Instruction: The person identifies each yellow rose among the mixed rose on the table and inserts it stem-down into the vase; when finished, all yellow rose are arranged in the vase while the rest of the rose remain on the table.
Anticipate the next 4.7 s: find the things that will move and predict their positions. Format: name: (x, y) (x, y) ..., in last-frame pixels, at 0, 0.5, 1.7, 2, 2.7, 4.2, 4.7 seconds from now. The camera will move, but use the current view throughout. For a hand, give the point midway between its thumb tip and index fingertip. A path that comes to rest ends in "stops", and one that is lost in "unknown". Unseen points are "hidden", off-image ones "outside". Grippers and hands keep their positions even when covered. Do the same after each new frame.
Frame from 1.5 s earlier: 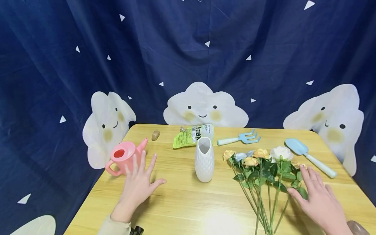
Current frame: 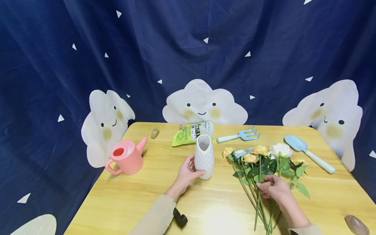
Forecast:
yellow rose: (260, 151) (264, 149) (245, 99) (223, 79) (203, 71) (185, 116) (189, 128)
right hand: (261, 183) (266, 181) (239, 137) (219, 119) (203, 109) (197, 138) (206, 141)

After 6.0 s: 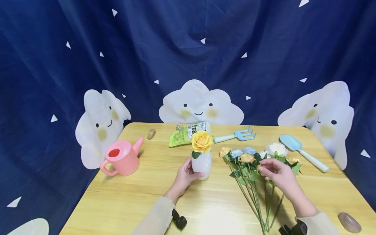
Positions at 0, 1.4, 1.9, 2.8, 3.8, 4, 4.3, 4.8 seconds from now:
yellow rose: (247, 158) (247, 157) (251, 145) (252, 94) (239, 60) (221, 66) (206, 73) (191, 88)
right hand: (260, 166) (254, 187) (256, 176) (239, 126) (221, 98) (213, 103) (205, 110) (197, 120)

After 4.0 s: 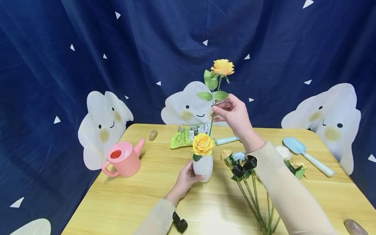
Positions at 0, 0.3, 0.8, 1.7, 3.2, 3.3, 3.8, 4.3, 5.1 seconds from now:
yellow rose: (223, 68) (207, 75) (192, 90) (191, 127) stops
yellow rose: (226, 155) (226, 155) (226, 155) (226, 155) (226, 155) (226, 155) (226, 155) (225, 156) (236, 132)
right hand: (214, 106) (206, 113) (198, 122) (220, 131) (239, 178) (239, 179) (238, 182) (237, 183) (241, 167)

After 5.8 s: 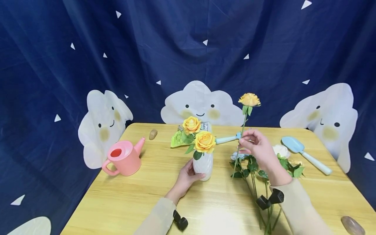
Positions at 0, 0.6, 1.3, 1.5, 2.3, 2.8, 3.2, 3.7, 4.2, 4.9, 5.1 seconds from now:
yellow rose: (250, 100) (248, 60) (236, 51) (227, 58) (206, 84) (205, 92) (204, 117) (206, 121) stops
right hand: (240, 139) (231, 106) (217, 97) (213, 103) (206, 121) (205, 127) (206, 131) (217, 137) (239, 146) (270, 176) (279, 184)

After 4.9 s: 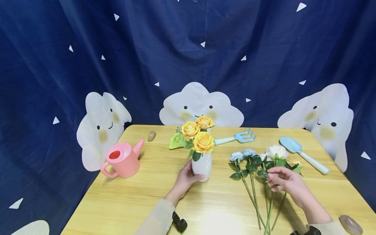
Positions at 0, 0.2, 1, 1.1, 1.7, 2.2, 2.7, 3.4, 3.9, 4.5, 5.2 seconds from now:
yellow rose: (295, 164) (295, 164) (295, 164) (295, 164) (294, 163) (302, 153) (284, 127) (263, 89) (282, 69) (247, 80) (239, 78)
right hand: (268, 176) (277, 183) (288, 195) (286, 194) (284, 193) (294, 185) (278, 163) (248, 127) (245, 108) (225, 120) (221, 119)

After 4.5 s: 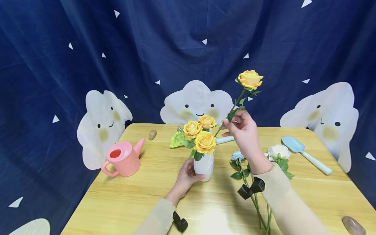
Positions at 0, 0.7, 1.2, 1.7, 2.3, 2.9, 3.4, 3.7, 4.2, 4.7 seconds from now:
yellow rose: (250, 80) (242, 77) (231, 88) (237, 93) (234, 98) (236, 104) (233, 109) (233, 110) (230, 113) (226, 119)
right hand: (227, 119) (223, 119) (217, 126) (218, 129) (217, 136) (214, 138) (215, 141) (219, 136) (218, 134) (215, 139)

